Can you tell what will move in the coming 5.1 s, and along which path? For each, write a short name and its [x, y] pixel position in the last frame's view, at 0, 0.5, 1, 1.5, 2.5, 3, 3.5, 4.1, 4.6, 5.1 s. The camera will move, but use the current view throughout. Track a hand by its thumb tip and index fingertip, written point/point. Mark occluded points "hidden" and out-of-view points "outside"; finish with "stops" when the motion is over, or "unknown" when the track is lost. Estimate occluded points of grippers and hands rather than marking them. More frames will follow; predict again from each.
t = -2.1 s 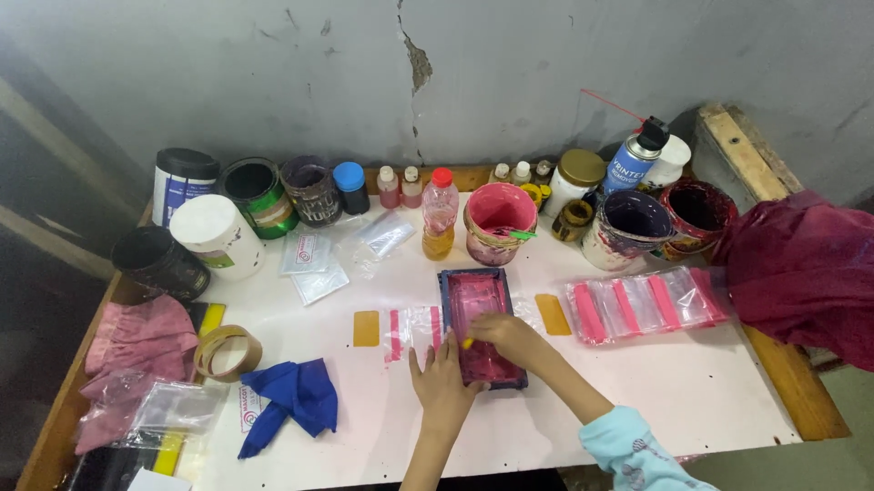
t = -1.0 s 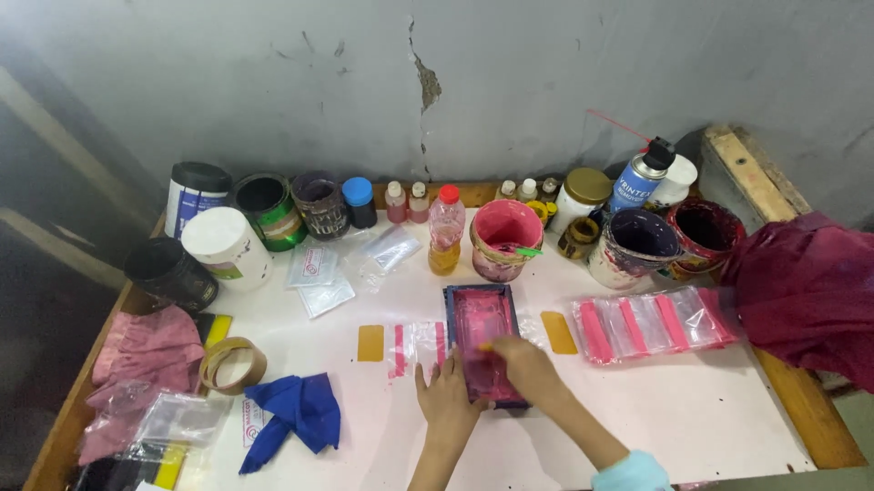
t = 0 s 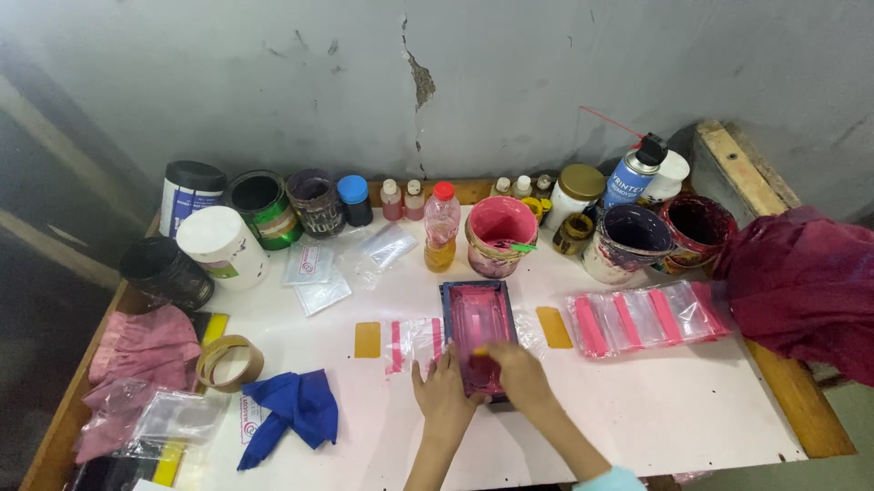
yellow squeegee: [488, 351] [483, 350] [473, 307] [481, 347] [477, 312] [485, 334] [476, 305] [480, 343] [485, 375] [487, 387]
right hand: [507, 367]/[479, 349] [492, 368]/[477, 348] [489, 319]/[467, 298] [488, 359]/[477, 345] [493, 321]/[471, 308] [501, 349]/[480, 330] [482, 313]/[469, 302] [485, 353]/[475, 342] [491, 387]/[480, 371] [494, 399]/[484, 384]

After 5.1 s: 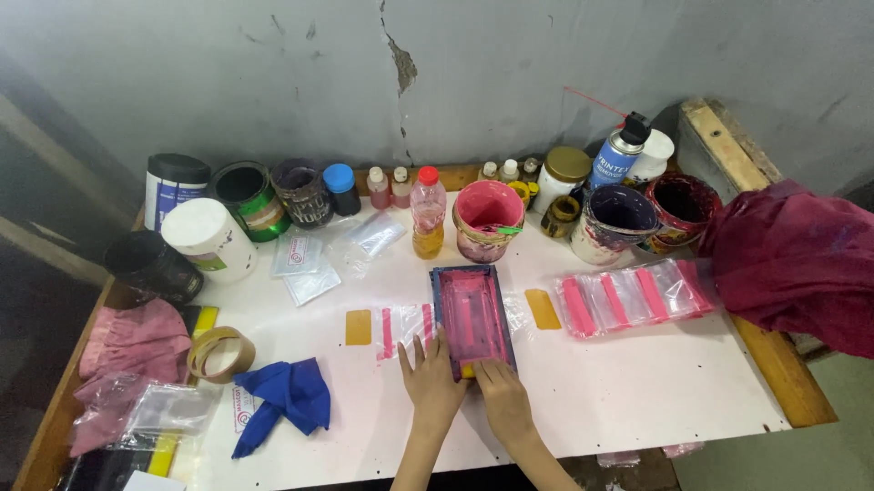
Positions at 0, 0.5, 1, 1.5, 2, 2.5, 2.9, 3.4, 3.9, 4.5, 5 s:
blue screen-printing frame with pink ink: [471, 323] [471, 323] [471, 323] [472, 323] [472, 322] [472, 321] [472, 320] [473, 318] [476, 315] [519, 321] [518, 324]
yellow squeegee: [477, 370] [479, 372] [481, 369] [481, 369] [481, 369] [483, 368] [482, 367] [484, 365] [491, 361] [536, 369] [531, 370]
left hand: [465, 377]/[438, 326] [476, 400]/[426, 324] [406, 356]/[413, 321] [413, 353]/[413, 325] [413, 352]/[411, 324] stops
right hand: [484, 381]/[473, 367] [494, 392]/[476, 366] [464, 383]/[456, 371] [468, 382]/[456, 369] [471, 382]/[458, 367] [467, 380]/[461, 368] [464, 378]/[461, 369] [464, 378]/[463, 368] [471, 375]/[470, 363] [515, 383]/[515, 370] [506, 383]/[507, 374]

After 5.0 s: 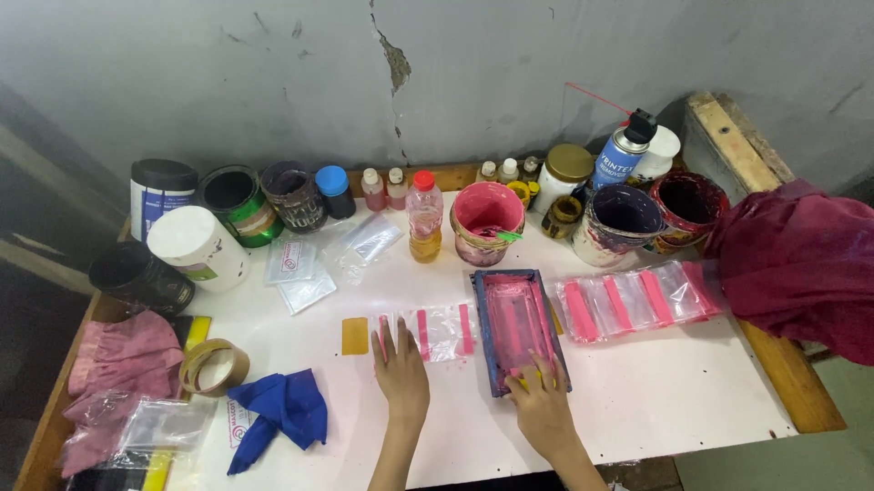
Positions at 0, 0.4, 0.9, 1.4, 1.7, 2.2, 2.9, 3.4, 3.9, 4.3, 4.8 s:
blue cloth: [280, 411] [280, 411] [280, 411] [280, 411] [280, 411] [280, 411] [280, 411] [364, 423] [432, 417] [411, 372] [405, 363]
left hand: [410, 360]/[405, 332] [409, 359]/[406, 331] [410, 360]/[406, 331] [408, 356]/[405, 332] [409, 359]/[406, 331] [409, 357]/[406, 332] [345, 369]/[313, 351] [378, 431]/[376, 423] [387, 393]/[391, 392] [375, 328]/[393, 319] [384, 320]/[392, 319]
right hand: [509, 392]/[509, 382] [508, 390]/[501, 381] [518, 387]/[502, 378] [516, 383]/[502, 375] [516, 382]/[501, 372] [508, 385]/[500, 375] [468, 401]/[470, 380] [375, 426]/[365, 423] [419, 379]/[421, 373] [399, 357]/[396, 343] [398, 368]/[395, 352]

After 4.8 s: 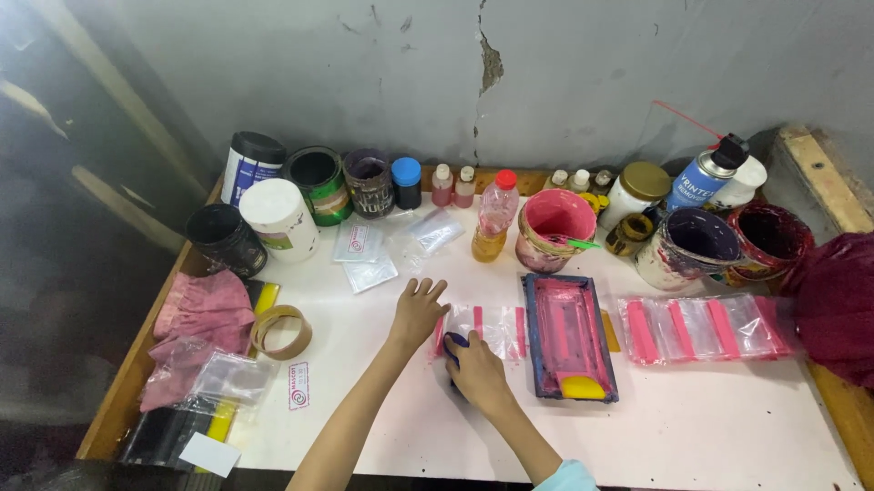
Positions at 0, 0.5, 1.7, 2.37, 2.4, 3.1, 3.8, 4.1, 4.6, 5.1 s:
blue cloth: [455, 355] [454, 349] [500, 409] [482, 275] [483, 276] [492, 300] [546, 356] [587, 386] [581, 420] [541, 459]
left hand: [436, 311]/[444, 311] [439, 311]/[443, 311] [414, 305]/[439, 296] [396, 344]/[412, 316] [397, 344]/[415, 314] [408, 339]/[421, 321] [428, 291]/[426, 291] [422, 294]/[422, 296] [420, 296]/[418, 301] [419, 295]/[415, 297]
right hand: [451, 358]/[447, 342] [463, 361]/[449, 340] [497, 404]/[474, 386] [498, 286]/[474, 284] [497, 287]/[474, 283] [510, 307]/[486, 313] [569, 363]/[521, 344] [603, 393]/[565, 366] [578, 428]/[547, 399] [531, 453]/[501, 435]

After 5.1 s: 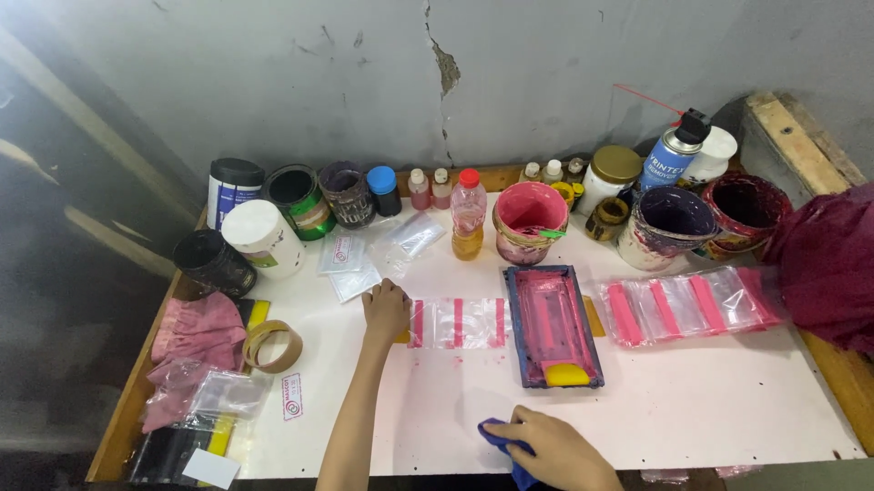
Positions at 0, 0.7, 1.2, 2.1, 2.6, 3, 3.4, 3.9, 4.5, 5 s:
blue screen-printing frame with pink ink: [552, 326] [552, 326] [577, 319] [580, 325] [548, 325] stops
yellow squeegee: [565, 374] [565, 374] [590, 372] [598, 379] [564, 374] stops
blue cloth: [512, 447] [521, 436] [521, 436] [521, 436] [521, 436] [521, 436] [521, 436] [522, 432] [494, 425] [494, 393]
left hand: [405, 298]/[402, 301] [509, 376]/[509, 358] [516, 398]/[520, 353] [540, 371]/[543, 330] [506, 382]/[508, 351] [501, 386]/[509, 351] [505, 387]/[510, 352] [509, 415]/[494, 380] [482, 392]/[469, 376] [438, 396]/[441, 375]
right hand: [511, 442]/[483, 428] [594, 356]/[604, 345] [613, 362]/[619, 346] [624, 367]/[623, 353] [588, 360]/[586, 350] [586, 355]/[584, 348] [583, 356]/[580, 351] [593, 352]/[605, 334] [502, 414]/[487, 373] [505, 396]/[493, 358]

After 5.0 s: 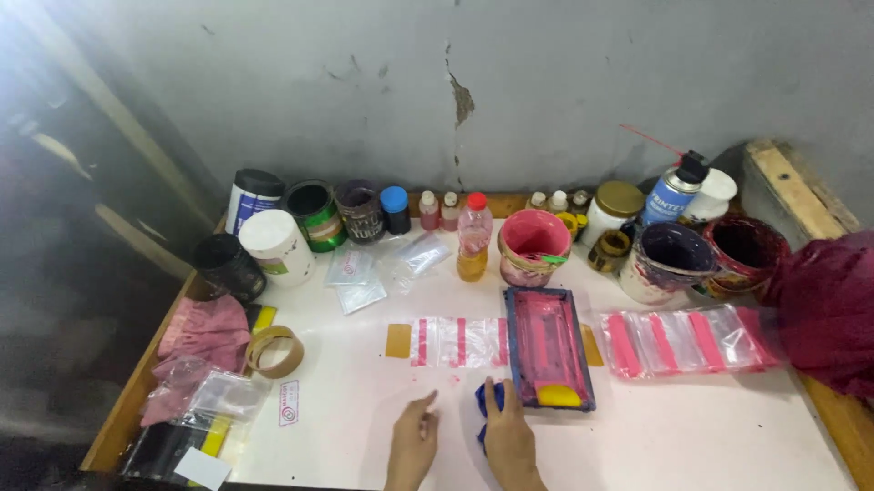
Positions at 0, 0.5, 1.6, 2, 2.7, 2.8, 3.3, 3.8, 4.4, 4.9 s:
blue cloth: [489, 408] [406, 374] [454, 368] [484, 368] [492, 363] [482, 363] [497, 382] [479, 440] [504, 395] [508, 380]
left hand: [433, 413]/[437, 392] [370, 379]/[372, 368] [388, 382]/[392, 371] [393, 387]/[396, 378] [396, 386]/[396, 377] [396, 385]/[396, 377] [397, 386]/[397, 376] [397, 387]/[396, 376] [398, 388]/[398, 377] [412, 398]/[409, 385]
right hand: [500, 419]/[490, 380] [409, 401]/[399, 375] [462, 399]/[455, 372] [495, 396]/[491, 372] [495, 395]/[493, 370] [486, 401]/[482, 372] [486, 410]/[483, 387] [492, 404]/[488, 395] [484, 404]/[486, 403] [492, 395]/[494, 383]

